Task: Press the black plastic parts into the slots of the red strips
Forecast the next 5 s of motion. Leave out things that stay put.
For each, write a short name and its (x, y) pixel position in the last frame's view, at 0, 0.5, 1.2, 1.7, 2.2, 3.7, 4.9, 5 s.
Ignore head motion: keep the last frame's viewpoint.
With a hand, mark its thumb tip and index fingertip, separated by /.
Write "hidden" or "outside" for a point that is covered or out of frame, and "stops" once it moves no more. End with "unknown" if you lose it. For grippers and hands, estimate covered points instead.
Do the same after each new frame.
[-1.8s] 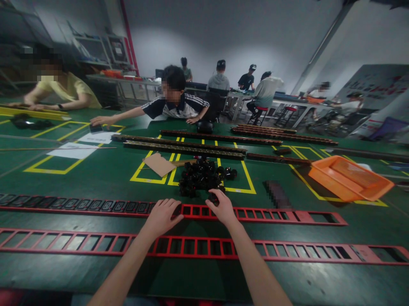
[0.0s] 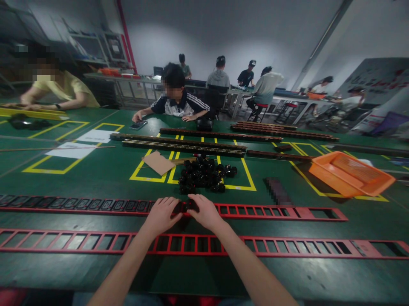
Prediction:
right hand: (190, 210)/(187, 197) (187, 212)/(187, 205) (188, 213)/(186, 207) (188, 213)/(186, 207) (189, 210)/(188, 205) (190, 211)/(189, 205) (192, 195)/(191, 188) (193, 196)/(192, 190)

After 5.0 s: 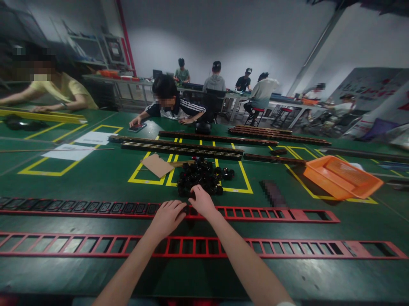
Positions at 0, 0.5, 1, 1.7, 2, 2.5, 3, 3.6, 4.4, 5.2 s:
black plastic part: (192, 195) (195, 193) (203, 200) (204, 202) (202, 205) (200, 206) (194, 208) (191, 210) stops
right hand: (191, 198)/(190, 192) (195, 195)/(191, 187) (197, 206)/(201, 195) (199, 206)/(201, 199) (196, 210)/(197, 200) (194, 214)/(195, 200) (193, 215)/(191, 205) stops

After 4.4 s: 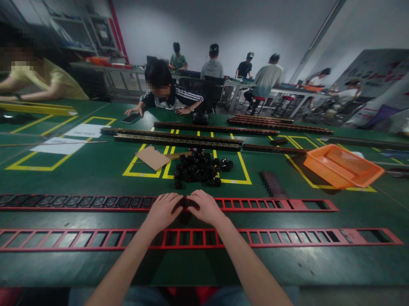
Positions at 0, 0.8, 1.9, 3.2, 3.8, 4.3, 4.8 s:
black plastic part: (179, 184) (179, 184) (179, 184) (183, 185) (187, 190) (196, 193) (196, 194)
left hand: (180, 207)/(184, 198) (180, 207)/(184, 198) (181, 207)/(184, 198) (181, 188)/(185, 181) (184, 192)/(185, 190) (190, 196)/(193, 192) (188, 195)/(192, 195)
right hand: (190, 208)/(185, 200) (190, 208)/(188, 201) (191, 207)/(191, 201) (192, 204)/(192, 199) (198, 201)/(194, 185) (200, 200)/(193, 187) (196, 201)/(193, 190)

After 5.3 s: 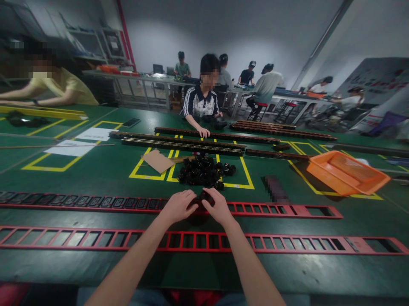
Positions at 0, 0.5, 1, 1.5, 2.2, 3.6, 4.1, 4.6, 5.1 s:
black plastic part: (202, 199) (201, 205) (200, 206) (200, 205) (200, 206) (203, 206) (205, 207) (210, 206) (208, 207)
left hand: (196, 205)/(196, 201) (197, 210)/(197, 204) (196, 210)/(197, 205) (197, 209)/(197, 205) (197, 210)/(197, 205) (199, 211)/(201, 205) (200, 210)/(201, 205) (204, 210)/(208, 204) (203, 211)/(207, 208)
right hand: (204, 201)/(201, 190) (207, 208)/(203, 198) (206, 211)/(202, 202) (206, 211)/(201, 202) (205, 212)/(202, 204) (206, 210)/(203, 204) (207, 210)/(205, 204) (211, 211)/(206, 200) (210, 212)/(206, 204)

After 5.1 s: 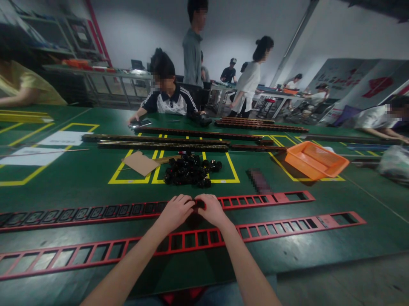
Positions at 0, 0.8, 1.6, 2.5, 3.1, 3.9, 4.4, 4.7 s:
black plastic part: (206, 183) (206, 183) (211, 186) (211, 188) (210, 187) (209, 197) (208, 197) (207, 199)
right hand: (198, 209)/(194, 201) (207, 189)/(206, 174) (213, 190)/(207, 178) (208, 190)/(208, 183) (208, 190)/(207, 181) (207, 202)/(207, 192) (206, 202)/(205, 192) (204, 203)/(204, 193)

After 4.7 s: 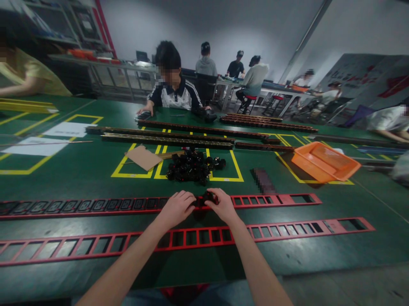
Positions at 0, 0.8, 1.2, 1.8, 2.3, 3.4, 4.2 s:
black plastic part: (210, 197) (208, 201) (205, 202) (201, 203) (200, 202) (200, 202) hidden
red slotted strip partly filled with black parts: (128, 205) (128, 205) (128, 205) (128, 205) (128, 205) (128, 205) (104, 204)
left hand: (193, 206)/(196, 202) (193, 206)/(196, 202) (192, 206)/(196, 202) (192, 207)/(196, 202) (192, 206)/(196, 202) (194, 210)/(196, 198) (187, 208)/(191, 195)
right hand: (207, 201)/(207, 191) (206, 205)/(203, 195) (205, 206)/(201, 197) (204, 206)/(199, 197) (203, 207)/(200, 197) (202, 205)/(201, 199) (211, 205)/(213, 193)

